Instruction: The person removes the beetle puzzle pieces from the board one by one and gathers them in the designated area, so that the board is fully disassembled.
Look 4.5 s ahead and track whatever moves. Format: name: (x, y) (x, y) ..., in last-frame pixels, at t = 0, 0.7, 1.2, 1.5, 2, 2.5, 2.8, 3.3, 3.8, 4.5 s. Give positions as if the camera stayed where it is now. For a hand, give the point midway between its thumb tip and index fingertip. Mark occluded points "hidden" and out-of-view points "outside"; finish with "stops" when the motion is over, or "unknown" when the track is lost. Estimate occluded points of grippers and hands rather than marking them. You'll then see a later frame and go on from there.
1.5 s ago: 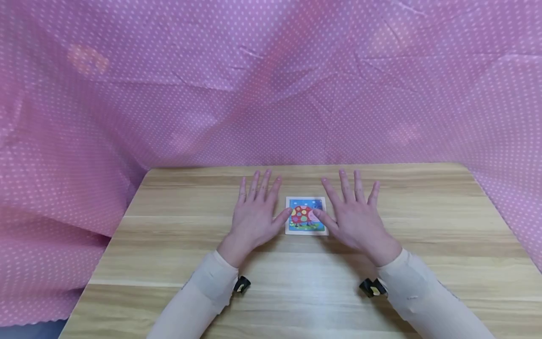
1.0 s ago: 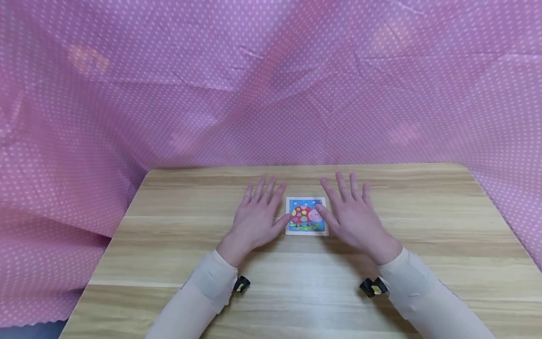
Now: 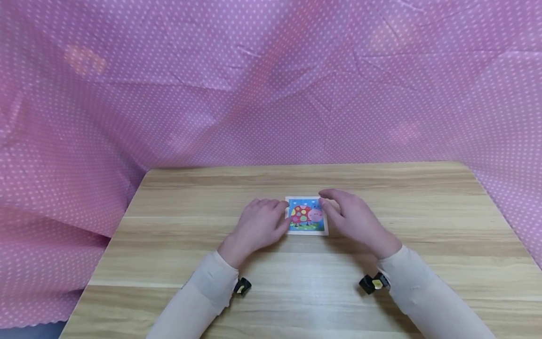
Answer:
left hand: (285, 212) (297, 221) stops
right hand: (316, 197) (312, 194) (307, 194) (302, 195) (296, 198) (291, 201) stops

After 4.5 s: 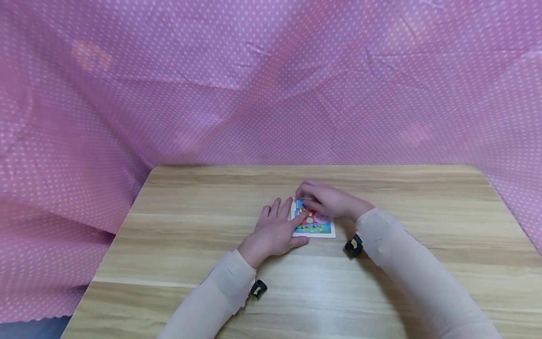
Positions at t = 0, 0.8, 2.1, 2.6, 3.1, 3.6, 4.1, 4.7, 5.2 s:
blue puzzle corner piece with yellow tab: (300, 203) (299, 204) (331, 197) (341, 197) (343, 198) (343, 197) hidden hidden hidden
right hand: (296, 201) (294, 201) (326, 192) (336, 192) (337, 192) (335, 190) (323, 192) (314, 194) (305, 199)

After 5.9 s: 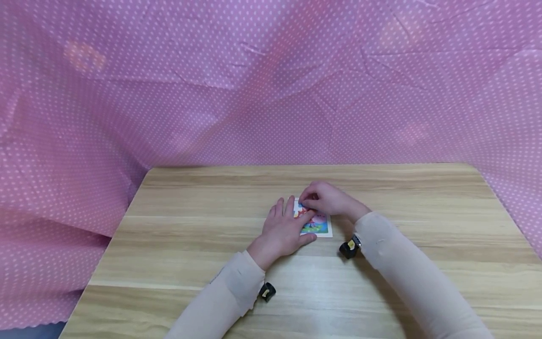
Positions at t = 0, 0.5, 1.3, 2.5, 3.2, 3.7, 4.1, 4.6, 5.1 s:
blue puzzle edge piece with red marking: (303, 206) (303, 207) (305, 203) (320, 193) (338, 193) (348, 195) (353, 197) stops
right hand: (298, 203) (298, 205) (298, 201) (315, 188) (332, 187) (343, 190) stops

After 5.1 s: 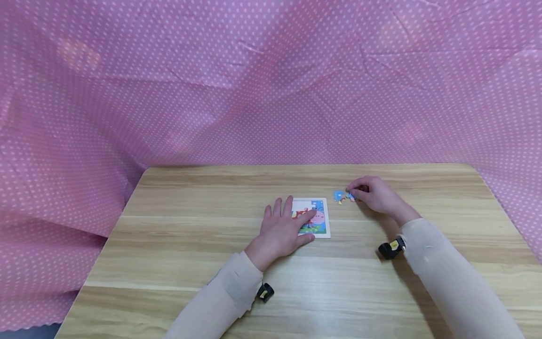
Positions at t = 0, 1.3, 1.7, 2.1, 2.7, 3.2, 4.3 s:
right hand: (345, 191) (338, 190) (327, 197) (318, 202) (311, 205) stops

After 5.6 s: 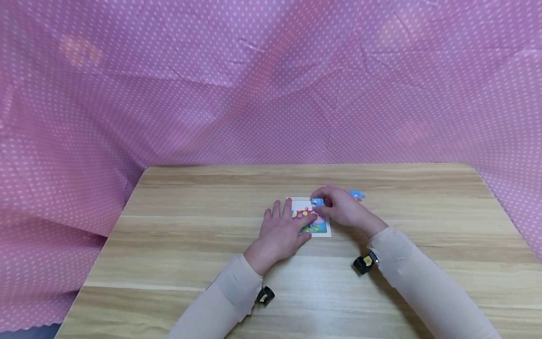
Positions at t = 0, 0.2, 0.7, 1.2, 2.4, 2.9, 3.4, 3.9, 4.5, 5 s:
blue sky puzzle corner piece: (318, 202) (318, 202) (317, 200) (321, 197) (327, 199) (332, 200) (340, 201) (350, 200) (364, 197) (373, 194)
right hand: (310, 203) (309, 204) (309, 202) (313, 199) (317, 201) (322, 201) (329, 203) (340, 202) (354, 199) (363, 195)

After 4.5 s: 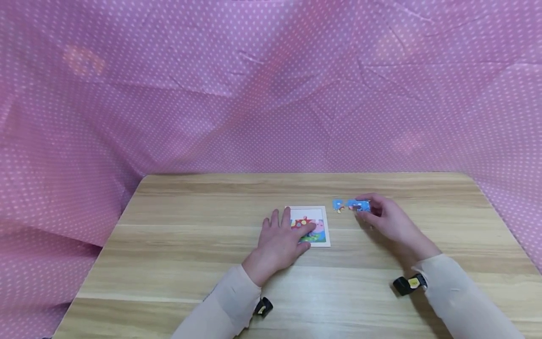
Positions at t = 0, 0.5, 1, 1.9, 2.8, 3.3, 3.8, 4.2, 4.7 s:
blue sky puzzle corner piece: (362, 205) (371, 202) stops
right hand: (353, 208) (361, 204) (361, 202) (363, 202) (362, 202) (351, 205) (335, 206) (317, 209) (302, 212)

